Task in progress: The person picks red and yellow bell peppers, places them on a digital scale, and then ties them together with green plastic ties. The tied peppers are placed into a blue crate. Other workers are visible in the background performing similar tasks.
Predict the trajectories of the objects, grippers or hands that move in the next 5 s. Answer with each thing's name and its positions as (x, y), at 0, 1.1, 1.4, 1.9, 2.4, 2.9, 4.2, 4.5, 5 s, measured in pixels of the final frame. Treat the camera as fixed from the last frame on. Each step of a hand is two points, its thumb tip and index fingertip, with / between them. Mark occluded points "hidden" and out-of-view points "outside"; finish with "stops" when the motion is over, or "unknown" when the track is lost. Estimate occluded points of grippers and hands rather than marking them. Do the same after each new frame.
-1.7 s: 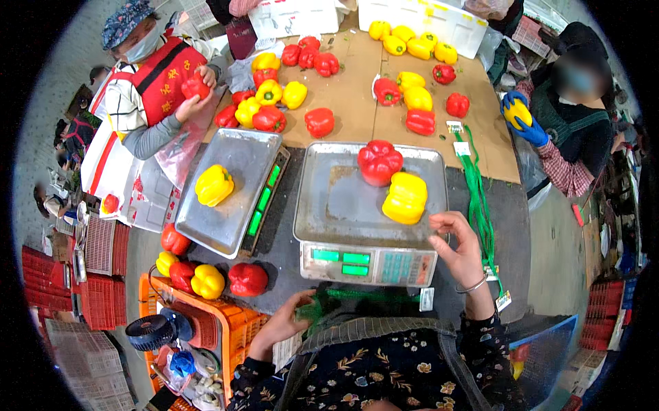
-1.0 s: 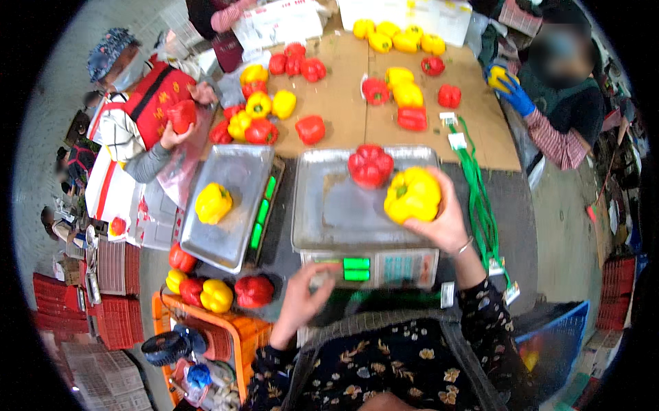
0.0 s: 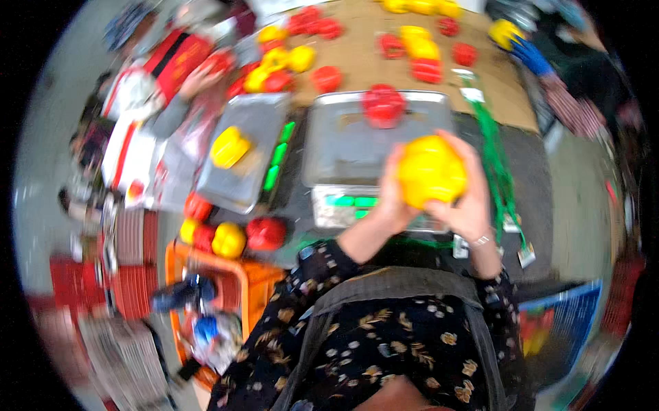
yellow bell pepper: (431, 172) (464, 179) (448, 155) (424, 132) (426, 143) stops
ribbed red bell pepper: (383, 106) (395, 100) (377, 84) (365, 81) (384, 92) (407, 111) (404, 122) (408, 125) (413, 123)
left hand: (397, 143)/(436, 147) (408, 124)/(379, 74) (356, 70)/(375, 72) (331, 70)/(380, 69) (347, 75)/(398, 79) (360, 86)/(411, 88) (365, 104)/(414, 104) (366, 106)/(418, 108) (370, 105)/(421, 108)
right hand: (424, 203)/(450, 134) (489, 182)/(472, 161) (444, 169)/(463, 134) (416, 153)/(436, 111) (417, 142)/(443, 92) (407, 122)/(427, 78) (408, 156)/(425, 84) (410, 152)/(426, 92) (408, 154)/(438, 88)

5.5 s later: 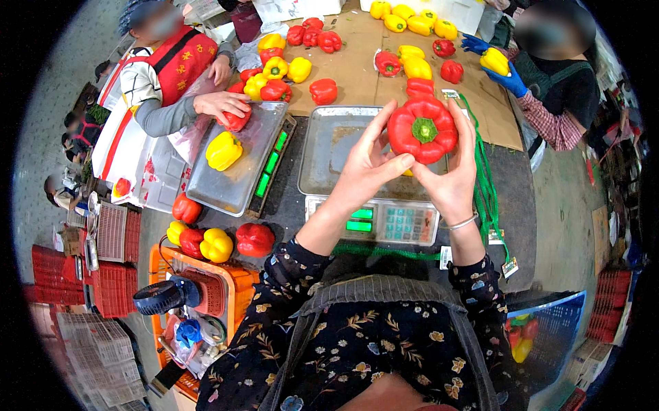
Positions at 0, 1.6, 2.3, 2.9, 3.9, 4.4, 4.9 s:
ribbed red bell pepper: (422, 130) (368, 74) stops
smooth red bell pepper: (329, 42) (328, 43) (396, 39) (488, 180) (506, 195) (496, 200) (361, 149)
left hand: (416, 158)/(394, 103) (341, 50)/(331, 32) (364, 22)/(392, 29) (452, 129)/(484, 150) (488, 175)/(496, 155) (477, 237)/(499, 166) (369, 164)/(342, 126)
right hand: (413, 157)/(451, 105) (462, 171)/(468, 160) (466, 161)/(471, 150) (460, 204)/(513, 147) (511, 188)/(505, 161) (504, 184)/(482, 168) (487, 174)/(471, 169)

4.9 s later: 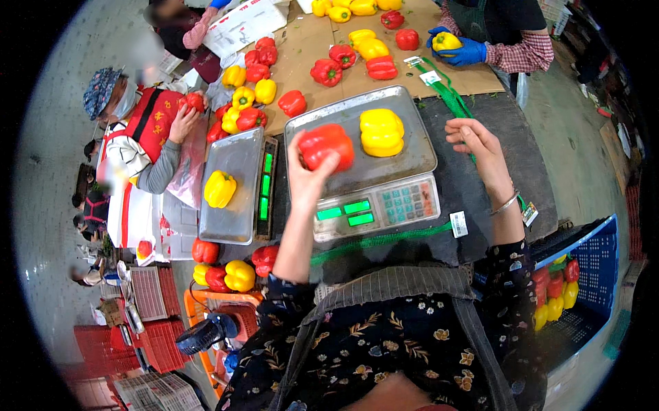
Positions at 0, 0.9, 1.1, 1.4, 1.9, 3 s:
yellow bell pepper: (381, 133) (381, 133) (381, 133) (378, 130) (384, 140) (473, 136)
smooth red bell pepper: (326, 148) (326, 152) (326, 152) (326, 152) (326, 152) (340, 152)
left hand: (343, 159)/(308, 133) (304, 136)/(313, 128) (300, 139)/(313, 132) (296, 139)/(300, 128) (402, 165)/(365, 109) (345, 175)/(347, 125)
right hand: (461, 127)/(446, 127) (412, 148)/(416, 107) (404, 147)/(407, 100) (388, 152)/(382, 99) (386, 170)/(401, 107) (468, 149)/(492, 117)

